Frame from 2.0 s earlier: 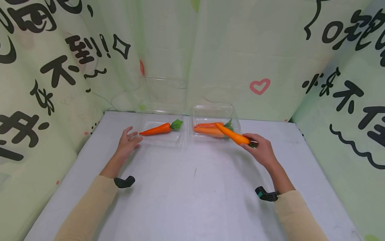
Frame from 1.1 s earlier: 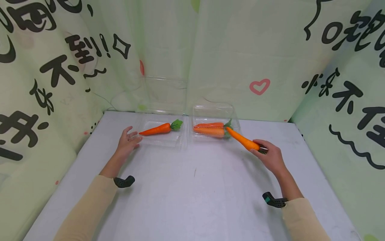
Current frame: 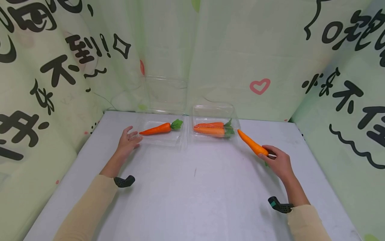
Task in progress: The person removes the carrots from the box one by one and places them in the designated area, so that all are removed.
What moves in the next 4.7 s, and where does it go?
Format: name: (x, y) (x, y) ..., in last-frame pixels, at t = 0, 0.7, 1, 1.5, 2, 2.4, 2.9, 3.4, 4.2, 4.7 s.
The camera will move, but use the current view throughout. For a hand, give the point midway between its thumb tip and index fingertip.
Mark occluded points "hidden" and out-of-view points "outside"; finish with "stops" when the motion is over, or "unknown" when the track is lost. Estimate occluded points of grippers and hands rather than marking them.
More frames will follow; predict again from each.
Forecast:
yellow-orange carrot with green leaves: (254, 146) (258, 148) (256, 150) (256, 153) stops
right hand: (264, 149) (267, 151) (267, 153) (267, 156) (269, 153) (267, 150) (262, 147) (254, 144) (243, 142) (239, 141)

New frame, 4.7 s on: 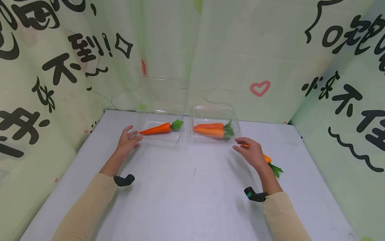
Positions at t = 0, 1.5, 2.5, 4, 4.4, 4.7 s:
right hand: (239, 142) (225, 139) (215, 135) (197, 130) (192, 130) (189, 130)

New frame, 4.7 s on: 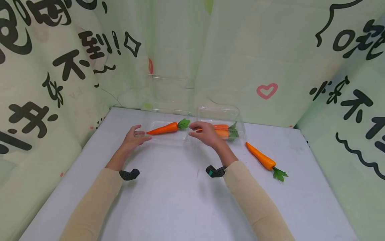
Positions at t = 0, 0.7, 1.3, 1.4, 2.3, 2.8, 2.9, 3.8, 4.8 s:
right hand: (194, 130) (189, 131) (185, 130) (185, 130) (183, 129) stops

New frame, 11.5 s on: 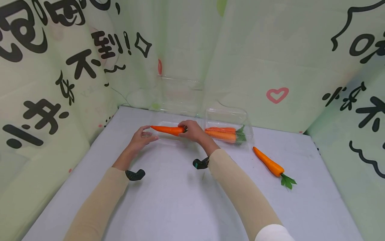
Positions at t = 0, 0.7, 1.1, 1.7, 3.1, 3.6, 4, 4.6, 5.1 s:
red-orange carrot with green leaves: (171, 131) (172, 130) (173, 130) (175, 130) (176, 130) (178, 130) (180, 130) (182, 130) (185, 130)
right hand: (183, 131) (184, 131) (185, 131) (187, 131) (189, 132) (191, 132) (192, 131) (194, 131) (198, 132)

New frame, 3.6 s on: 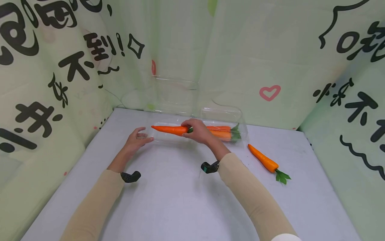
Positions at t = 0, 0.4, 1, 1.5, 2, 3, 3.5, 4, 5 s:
red-orange carrot with green leaves: (174, 130) (175, 130) (177, 130) (181, 130) (183, 130) (188, 131) (193, 132) (197, 133) (204, 136)
right hand: (187, 131) (187, 131) (190, 130) (193, 131) (196, 132) (201, 133) (205, 134) (208, 135) (216, 139)

